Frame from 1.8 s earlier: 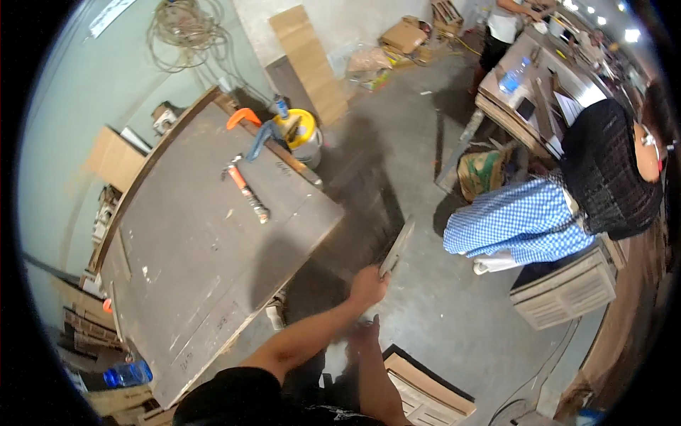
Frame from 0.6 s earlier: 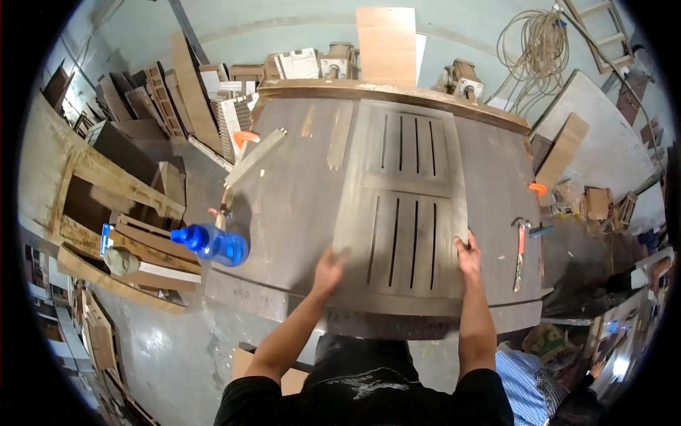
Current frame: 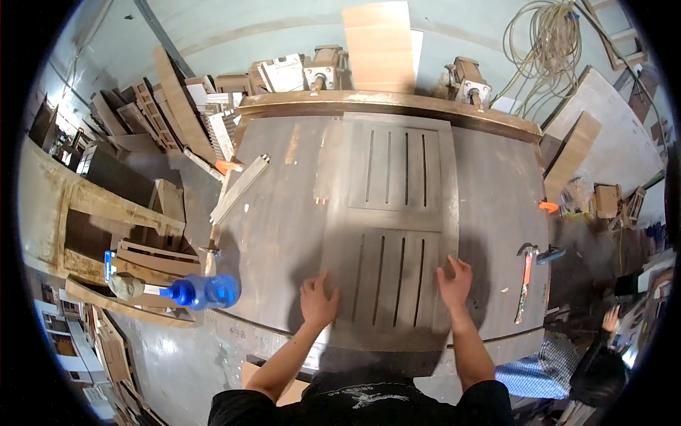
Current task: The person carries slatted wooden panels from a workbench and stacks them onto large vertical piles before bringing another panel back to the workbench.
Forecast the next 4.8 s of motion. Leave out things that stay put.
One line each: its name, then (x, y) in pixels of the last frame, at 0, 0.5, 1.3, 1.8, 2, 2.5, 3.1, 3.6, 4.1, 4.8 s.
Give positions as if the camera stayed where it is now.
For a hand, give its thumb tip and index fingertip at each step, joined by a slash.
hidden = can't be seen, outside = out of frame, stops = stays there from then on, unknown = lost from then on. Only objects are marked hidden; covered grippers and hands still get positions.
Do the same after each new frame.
slatted wooden door panel: (394, 220) (392, 219) (392, 217) (395, 218) (391, 221) (390, 222) (423, 222) (450, 246) (435, 253) (427, 208)
claw hammer with orange handle: (526, 280) (526, 280) (526, 280) (526, 280) (526, 280) (526, 280) (526, 272) (555, 233) (545, 170) (519, 280)
left hand: (338, 289)/(323, 270) (349, 191)/(329, 174) (347, 192)/(331, 178) (349, 191)/(334, 176) (344, 196)/(329, 182) (329, 256)/(319, 242) (332, 187)/(332, 161) (411, 235)/(419, 214) (412, 235)/(420, 213) (305, 187)/(300, 160)
right hand: (445, 268)/(456, 253) (442, 208)/(451, 196) (443, 209)/(450, 197) (445, 210)/(453, 197) (443, 213)/(452, 201) (452, 280)/(462, 268) (502, 290)/(515, 282) (556, 279)/(559, 260) (563, 264)/(567, 212) (514, 307)/(525, 289)

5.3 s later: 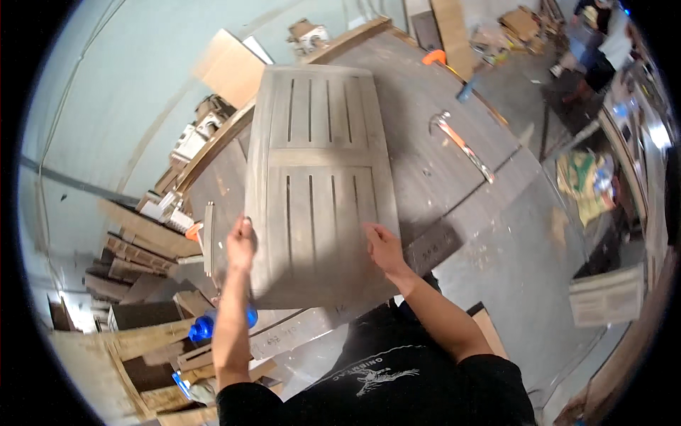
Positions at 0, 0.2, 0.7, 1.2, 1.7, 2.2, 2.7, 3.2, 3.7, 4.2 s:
slatted wooden door panel: (319, 170) (338, 189) (346, 212) (351, 217) (387, 258) (477, 298) (507, 388) (472, 382) (478, 372) (478, 372)
left hand: (247, 221)/(243, 215) (271, 238)/(269, 231) (291, 287)/(291, 275) (234, 272)/(238, 257) (248, 303)/(245, 275) (384, 313)/(391, 289) (481, 372)/(493, 351) (486, 346)/(489, 338) (479, 343)/(485, 334) (501, 270)/(510, 260)
right hand: (370, 230)/(366, 226) (406, 223)/(411, 213) (431, 249)/(435, 245) (489, 243)/(485, 216) (526, 263)/(533, 224) (528, 352)/(536, 329) (457, 411)/(459, 408) (438, 396)/(435, 392) (430, 381)/(424, 383) (427, 352)/(426, 351)

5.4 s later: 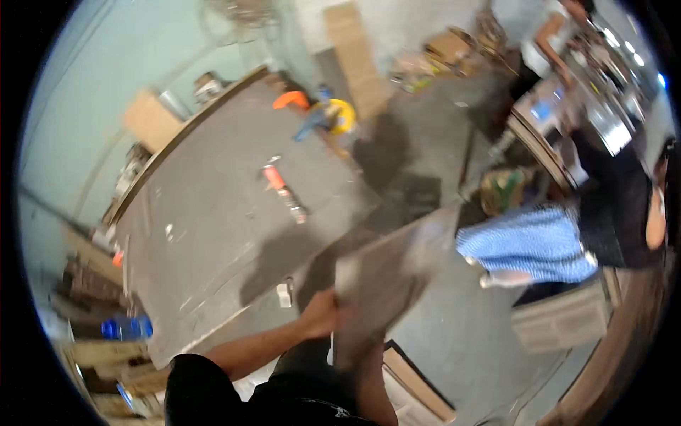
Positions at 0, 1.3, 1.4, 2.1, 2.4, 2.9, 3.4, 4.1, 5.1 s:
slatted wooden door panel: (385, 282) (207, 207) (205, 210) (205, 216) (210, 218) (204, 219) (203, 216) (203, 214) (175, 212)
left hand: (355, 306)/(352, 295) (184, 277)/(171, 273) (187, 278)/(173, 271) (165, 239)/(155, 234) (165, 218)/(152, 218) (163, 219)/(150, 218) (162, 216)/(150, 216) (163, 214)/(152, 216) (151, 294)/(148, 277)
right hand: (380, 326)/(367, 317) (232, 211)/(233, 195) (230, 213)/(230, 199) (219, 190)/(221, 174) (208, 180)/(207, 169) (207, 181)/(205, 171) (206, 177)/(203, 168) (206, 176)/(204, 167) (222, 235)/(242, 221)

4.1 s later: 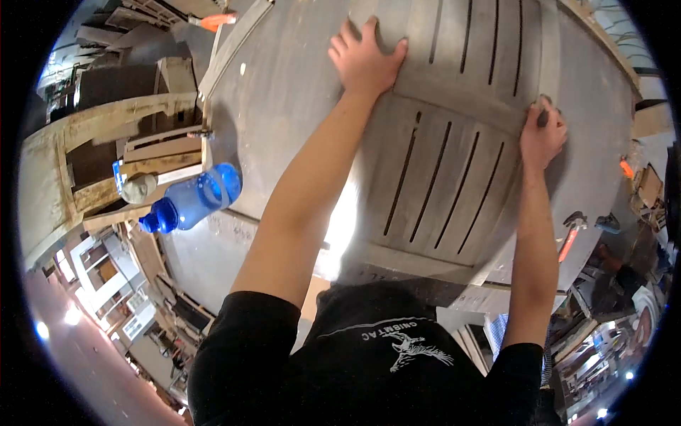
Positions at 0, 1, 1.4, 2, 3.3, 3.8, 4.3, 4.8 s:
slatted wooden door panel: (458, 104) (468, 123) (486, 289) (520, 244) (352, 336) (362, 338) stops
left hand: (403, 45)/(371, 21) (325, 244)/(326, 196) outside (405, 213)/(408, 205) (386, 325)/(390, 318) (389, 309)/(402, 302) (425, 290)/(429, 276) (467, 342)/(470, 340)
right hand: (532, 109)/(542, 99) (497, 240)/(515, 231) (452, 329)/(463, 285) (484, 345)/(496, 337) (326, 311)/(327, 309) (332, 280)/(327, 273) (346, 301)/(346, 295) (412, 364)/(412, 361)

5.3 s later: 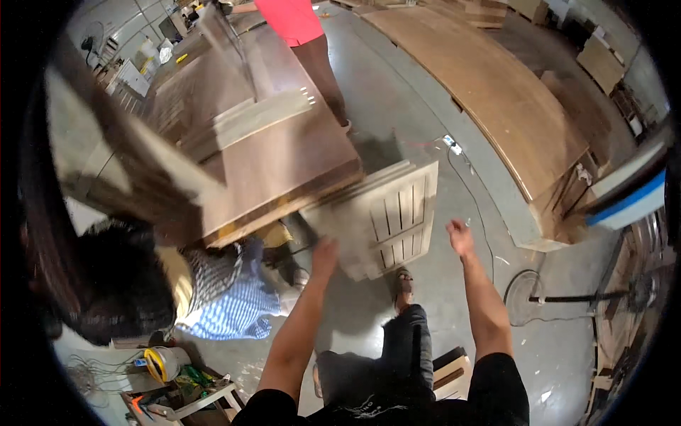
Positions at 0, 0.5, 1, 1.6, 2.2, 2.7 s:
slatted wooden door panel: (380, 224) (402, 231) (383, 227) (408, 308) (368, 369) (264, 409)
left hand: (346, 248)/(346, 242) (346, 252)/(347, 258) (331, 238)/(324, 232) (380, 324)/(384, 326) (346, 389)/(352, 382) outside
right hand: (457, 235)/(461, 231) (451, 199)/(450, 202) (430, 176)/(432, 177) (459, 263)/(461, 279) (338, 335)/(349, 335) (265, 367)/(273, 366)

